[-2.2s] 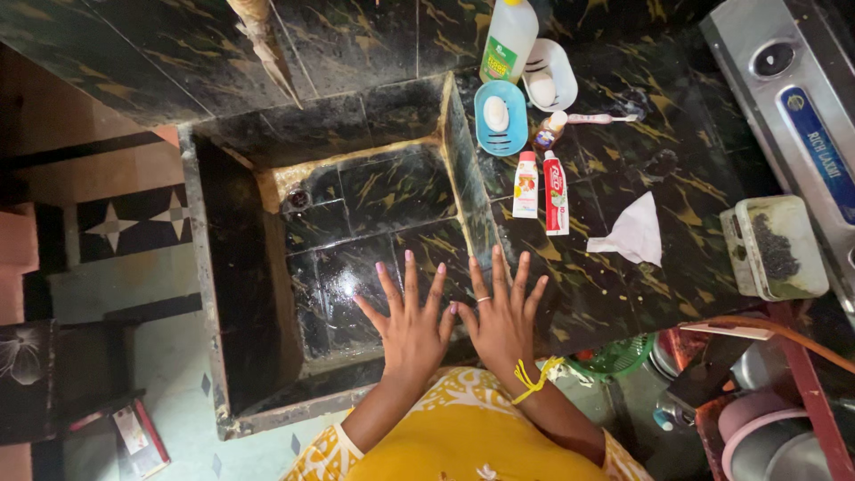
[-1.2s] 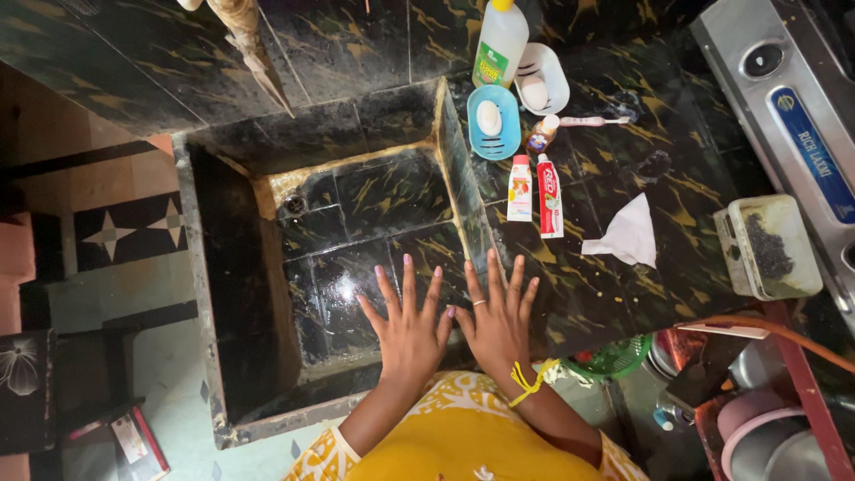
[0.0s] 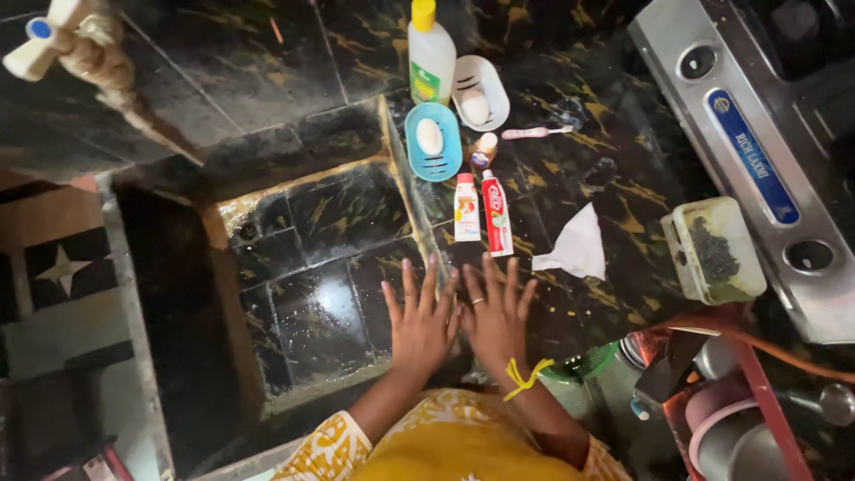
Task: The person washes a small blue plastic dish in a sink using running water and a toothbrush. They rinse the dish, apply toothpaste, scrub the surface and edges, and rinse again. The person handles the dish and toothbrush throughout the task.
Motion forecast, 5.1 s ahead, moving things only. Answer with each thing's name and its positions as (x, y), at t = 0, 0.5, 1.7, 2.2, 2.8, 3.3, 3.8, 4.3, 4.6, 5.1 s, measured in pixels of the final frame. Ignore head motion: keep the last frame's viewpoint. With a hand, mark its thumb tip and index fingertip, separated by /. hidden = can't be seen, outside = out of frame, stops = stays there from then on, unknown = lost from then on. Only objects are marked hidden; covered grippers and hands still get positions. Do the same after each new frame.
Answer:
blue plastic soap dish: (433, 142) (433, 142) (357, 181) (359, 165) (429, 137) stops
white oval soap bar: (429, 136) (429, 136) (353, 178) (355, 162) (424, 133) stops
red toothpaste tube: (496, 214) (496, 214) (496, 214) (496, 214) (496, 214) (496, 214) (496, 214) (496, 214) (496, 214) (496, 190)
white tap handle with blue cap: (41, 29) hidden (105, 58) hidden hidden (45, 35) stops
left hand: (458, 306)/(454, 268) (492, 289)/(491, 266) (109, 24)/(140, 66) (87, 10)/(108, 25) outside/(72, 5) (114, 143)/(127, 123) (242, 185)/(255, 174) (246, 170)/(267, 162) (398, 205)/(411, 214) (477, 213)/(457, 194)
right hand: (463, 306)/(468, 268) (553, 267)/(575, 242) (373, 231)/(366, 219) (373, 223)/(365, 210) (363, 182)/(369, 173) (255, 162)/(241, 164) (265, 162)/(254, 158) (274, 158)/(267, 156) (426, 195)/(425, 207) (503, 205)/(507, 195)

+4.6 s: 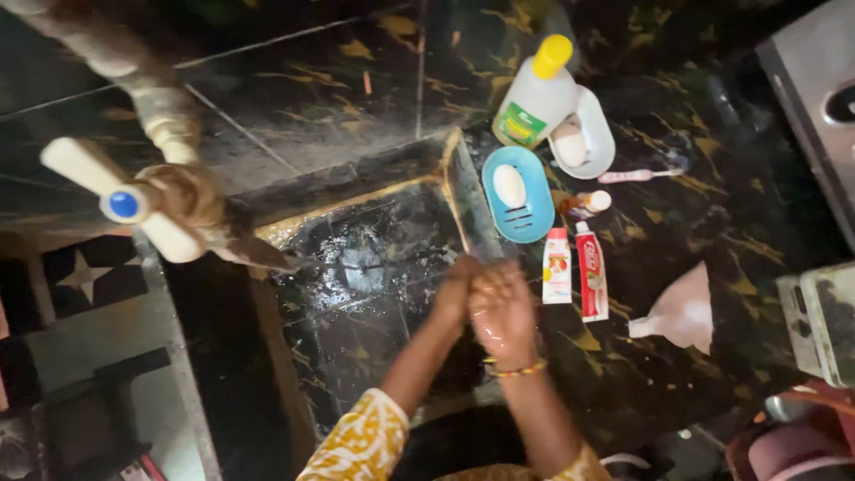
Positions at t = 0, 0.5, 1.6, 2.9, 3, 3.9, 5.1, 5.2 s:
small white tube with pink cap: (557, 267) (556, 259) (341, 271) (361, 285) (361, 276) (322, 249) (352, 254) (354, 254)
red toothpaste tube: (590, 274) (586, 254) (591, 273) stops
left hand: (470, 260)/(483, 270) (559, 273)/(537, 250) (346, 271)/(350, 257) (356, 274)/(359, 257) (368, 277)/(352, 255) (331, 263)/(331, 254) (330, 242)/(333, 226) (342, 248)/(331, 229)
right hand: (513, 264)/(514, 280) (591, 268)/(596, 256) (328, 260)/(319, 252) (345, 242)/(341, 241) (347, 230)/(345, 235) (325, 269)/(316, 253) (363, 271)/(360, 265) (363, 276)/(361, 270)

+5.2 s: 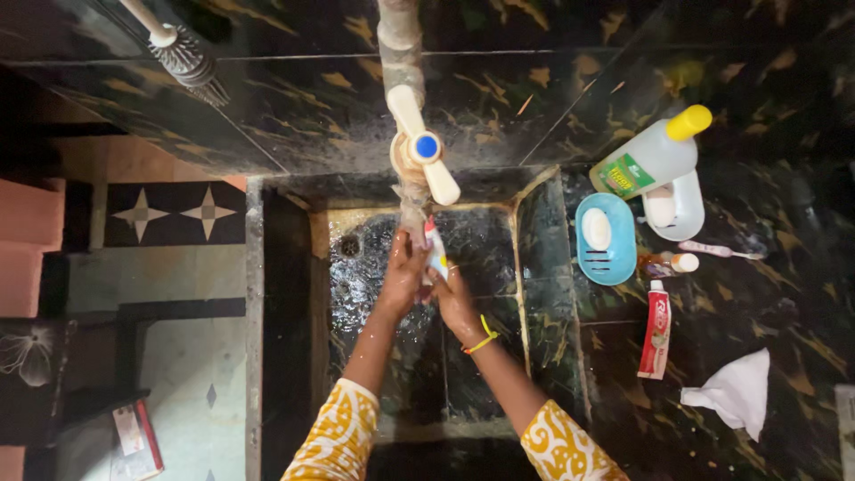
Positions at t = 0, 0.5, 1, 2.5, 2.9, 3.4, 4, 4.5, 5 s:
small white tube with pink cap: (436, 249) (429, 252) (458, 258) (628, 333) stops
red toothpaste tube: (655, 331) (655, 331) (655, 331) (435, 274) (420, 259) stops
left hand: (424, 240)/(415, 220) (421, 245)/(419, 236) (423, 246)/(425, 243) (417, 252)/(419, 239) (414, 243)/(409, 235) (401, 237)/(393, 236) (389, 229)/(374, 220) (397, 258)/(365, 259) (429, 278)/(431, 270)
right hand: (430, 271)/(426, 266) (413, 260)/(407, 244) (463, 261)/(472, 235) (426, 263)/(426, 250) (425, 244)/(426, 248) (420, 242)/(415, 235) (433, 290)/(427, 280) (447, 257)/(459, 232) (419, 247)/(418, 239)

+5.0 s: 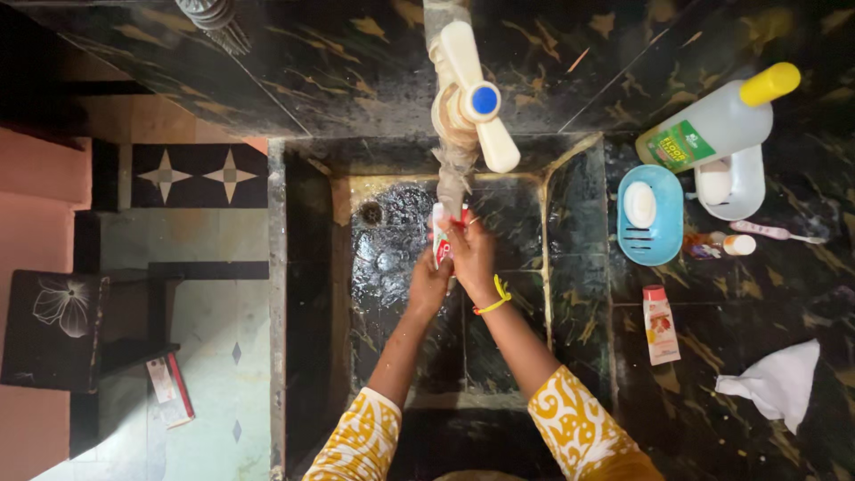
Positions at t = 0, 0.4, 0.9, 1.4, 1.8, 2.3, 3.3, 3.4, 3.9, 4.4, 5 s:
blue plastic soap dish: (649, 215) (649, 215) (649, 215) (649, 215) (649, 215) (649, 215) (649, 215) (649, 215) (651, 214) (506, 239) (476, 256)
white oval soap bar: (640, 204) (640, 204) (640, 204) (640, 204) (640, 204) (640, 204) (640, 204) (640, 204) (640, 204) (502, 228) (474, 245)
red toothpaste tube: (442, 238) (442, 233) (445, 236) (445, 228) (482, 222) (498, 265) (646, 304) (691, 318) (707, 344) stops
left hand: (451, 256)/(453, 247) (445, 250)/(457, 259) (459, 260)/(460, 249) (449, 254)/(457, 246) (443, 235)/(448, 237) (444, 220)/(445, 226) (514, 251)/(513, 247) (497, 241)/(498, 242) (463, 210)/(463, 208) (479, 256)/(466, 237) (459, 268)/(444, 239)
right hand: (444, 223)/(443, 215) (452, 213)/(445, 206) (448, 207)/(442, 206) (446, 208)/(441, 208) (464, 231)/(460, 223) (496, 280)/(504, 271) (609, 319)/(659, 291) (652, 333)/(703, 301) (632, 264)/(638, 253) (504, 299)/(501, 289) (471, 264)/(465, 235)

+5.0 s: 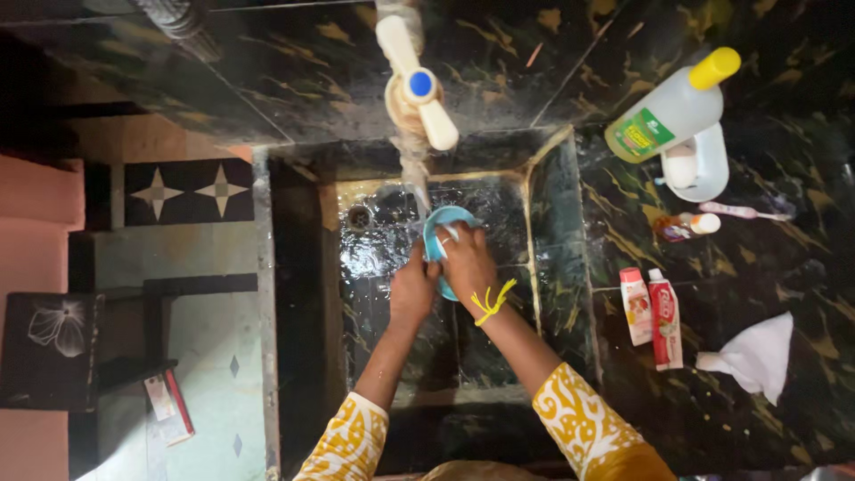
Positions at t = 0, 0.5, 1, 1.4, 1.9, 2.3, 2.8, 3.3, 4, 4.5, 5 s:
blue plastic soap dish: (452, 247) (527, 268) (489, 239) (438, 220) (422, 245) (409, 219) (408, 226) (427, 235) (429, 205) (448, 218) (426, 239)
white oval soap bar: (448, 237) (540, 292) (597, 303) (650, 314) stops
white tap handle with blue cap: (421, 84) (421, 84) (421, 84) (421, 84) (421, 84) (421, 84) (421, 84) (421, 84) (421, 84) (396, 69) (383, 45)
left hand: (436, 260)/(420, 234) (509, 274)/(496, 254) (474, 249)/(460, 231) (422, 233)/(412, 220) (399, 243)/(386, 225) (397, 236)/(386, 223) (407, 233)/(401, 227) (409, 220)/(405, 212) (416, 225)/(393, 197) (423, 237)/(404, 204) (405, 255)/(385, 225)
right hand: (446, 255)/(437, 227) (534, 277)/(534, 259) (627, 280)/(632, 272) (576, 269)/(580, 249) (410, 214)/(400, 217) (399, 193)/(397, 200) (393, 188)/(388, 196) (404, 197)/(406, 207) (460, 203)/(449, 195) (346, 159)/(391, 41) (471, 233)/(474, 226)

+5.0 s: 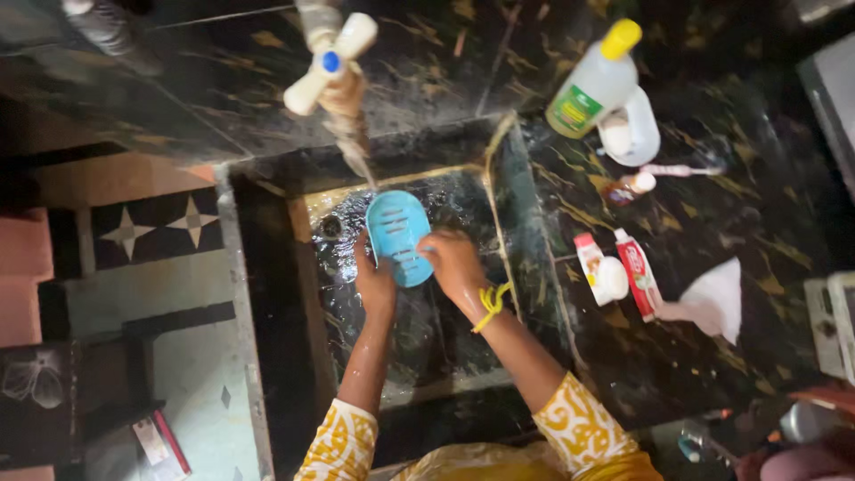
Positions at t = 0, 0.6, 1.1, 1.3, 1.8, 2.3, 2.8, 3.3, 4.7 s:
blue plastic soap dish: (399, 238) (573, 324) (653, 323) (648, 321) (615, 301) (573, 290) (453, 290) (409, 294) (458, 292)
pale rectangular dish soap tub: (834, 327) (834, 327) outside (841, 348) (790, 336) (810, 344) stops
steel wool and green scouring pad: outside outside outside (838, 346) (773, 331) (789, 326) (736, 291) (465, 250) (540, 303)
left hand: (384, 258)/(362, 232) (532, 323)/(528, 292) (626, 320)/(626, 292) (622, 318)/(620, 291) (591, 302)/(584, 276) (548, 299)/(541, 276) (434, 308)/(421, 288) (399, 318)/(384, 287) (471, 312)/(464, 306)
right hand: (436, 223)/(436, 216) (609, 319)/(613, 312) (792, 356)/(823, 346) (793, 358)/(804, 342) (765, 337)/(763, 313) (765, 340)/(759, 328) (772, 300)/(761, 277) (469, 228)/(470, 210) (536, 316)/(557, 300)

